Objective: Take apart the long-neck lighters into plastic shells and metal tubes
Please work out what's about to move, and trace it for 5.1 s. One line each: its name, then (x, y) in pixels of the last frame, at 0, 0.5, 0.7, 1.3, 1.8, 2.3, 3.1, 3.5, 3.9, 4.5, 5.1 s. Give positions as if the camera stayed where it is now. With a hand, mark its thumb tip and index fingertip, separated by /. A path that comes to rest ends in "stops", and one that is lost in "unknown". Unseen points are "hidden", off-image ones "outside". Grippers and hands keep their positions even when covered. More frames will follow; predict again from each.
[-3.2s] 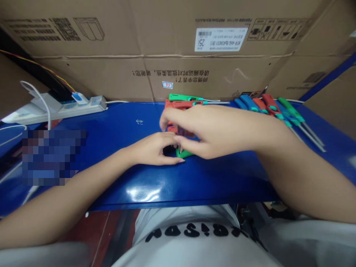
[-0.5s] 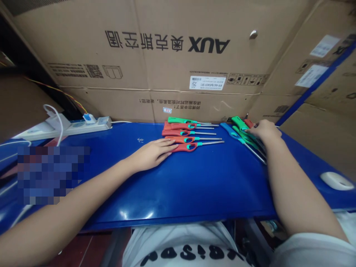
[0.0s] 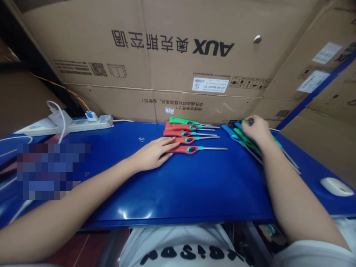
red long-neck lighter: (192, 150) (190, 154) (190, 157) (193, 162) (197, 161) (191, 165) (194, 172) (196, 176) (181, 170) stops
orange long-neck lighter: (189, 140) (189, 146) (189, 149) (191, 153) (190, 153) hidden hidden hidden hidden hidden hidden
red long-neck lighter: (186, 133) (187, 139) (187, 141) (186, 144) hidden hidden hidden hidden hidden hidden hidden
red long-neck lighter: hidden (181, 128) (181, 128) (187, 136) (176, 136) stops
small dark-handled screwdriver: (250, 122) (208, 136) (206, 136) (197, 136) (186, 135) (175, 142) hidden hidden hidden hidden hidden
left hand: (172, 154)/(181, 145) (173, 161)/(179, 149) (175, 164)/(181, 145) (177, 167)/(184, 150) (183, 170)/(186, 149) (178, 171)/(183, 162) (178, 172)/(180, 164) (176, 175)/(177, 171) (176, 177)/(177, 170) (177, 178)/(180, 171) (178, 177)/(181, 170)
right hand: (243, 125)/(243, 123) (202, 143)/(202, 139) (200, 138)/(201, 137) (191, 145)/(188, 138) (179, 136)/(182, 139) (165, 142)/(169, 142) (175, 161)/(164, 159) (174, 158)/(166, 151) (170, 153)/(172, 152) (174, 156)/(169, 150) (174, 157)/(168, 155)

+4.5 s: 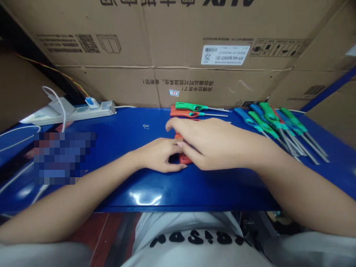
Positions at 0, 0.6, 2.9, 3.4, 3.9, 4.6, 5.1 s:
red long-neck lighter: (186, 159) (187, 160) (189, 160) (189, 159) (198, 159) (189, 159) (187, 159)
right hand: (180, 144)/(175, 137) (180, 146)/(174, 143) (183, 146)/(178, 145) (183, 139)/(182, 140) (182, 139)/(176, 134) (183, 144)/(181, 146) (186, 146)/(177, 143)

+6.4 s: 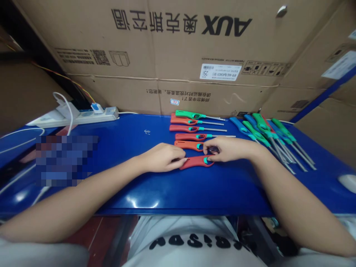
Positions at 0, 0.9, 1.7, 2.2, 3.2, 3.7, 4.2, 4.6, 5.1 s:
red long-neck lighter: (204, 161) (251, 124) (248, 126) stops
orange long-neck lighter: (197, 146) (197, 146) (201, 146) (200, 157) (189, 160) (191, 161) (209, 168) (211, 172) (185, 161)
small dark-handled screwdriver: (213, 151) hidden (219, 125) (198, 139) hidden hidden hidden hidden hidden
left hand: (186, 160)/(177, 165) (147, 126)/(143, 131) (181, 149)/(185, 141) (187, 168)/(189, 158) (187, 167)/(192, 160) (186, 168)/(190, 162) (184, 165)/(191, 163) (184, 163)/(190, 159) (185, 165)/(189, 158)
right hand: (210, 160)/(208, 158) (253, 126)/(262, 130) (214, 118)/(220, 126) (194, 135)/(193, 137) (180, 135)/(182, 138) (177, 136)/(183, 140) (182, 146)/(176, 144) (183, 146)/(178, 143) (181, 144)/(182, 144)

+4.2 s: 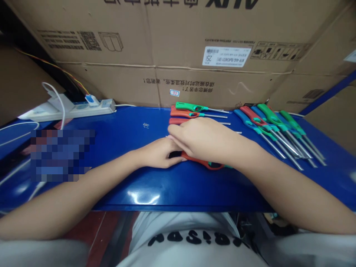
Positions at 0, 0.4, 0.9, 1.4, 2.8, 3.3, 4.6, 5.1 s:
orange long-neck lighter: (210, 163) (213, 167) (186, 155) (207, 155) (208, 156) (204, 157) (207, 157) (208, 155)
left hand: (184, 160)/(192, 158) (184, 159)/(191, 154) (185, 160)/(190, 153) (185, 161)/(190, 150) (185, 161)/(186, 152) stops
right hand: (182, 140)/(176, 138) (183, 140)/(177, 137) (181, 138)/(182, 138) (180, 133)/(183, 134) (180, 130)/(182, 133) unknown

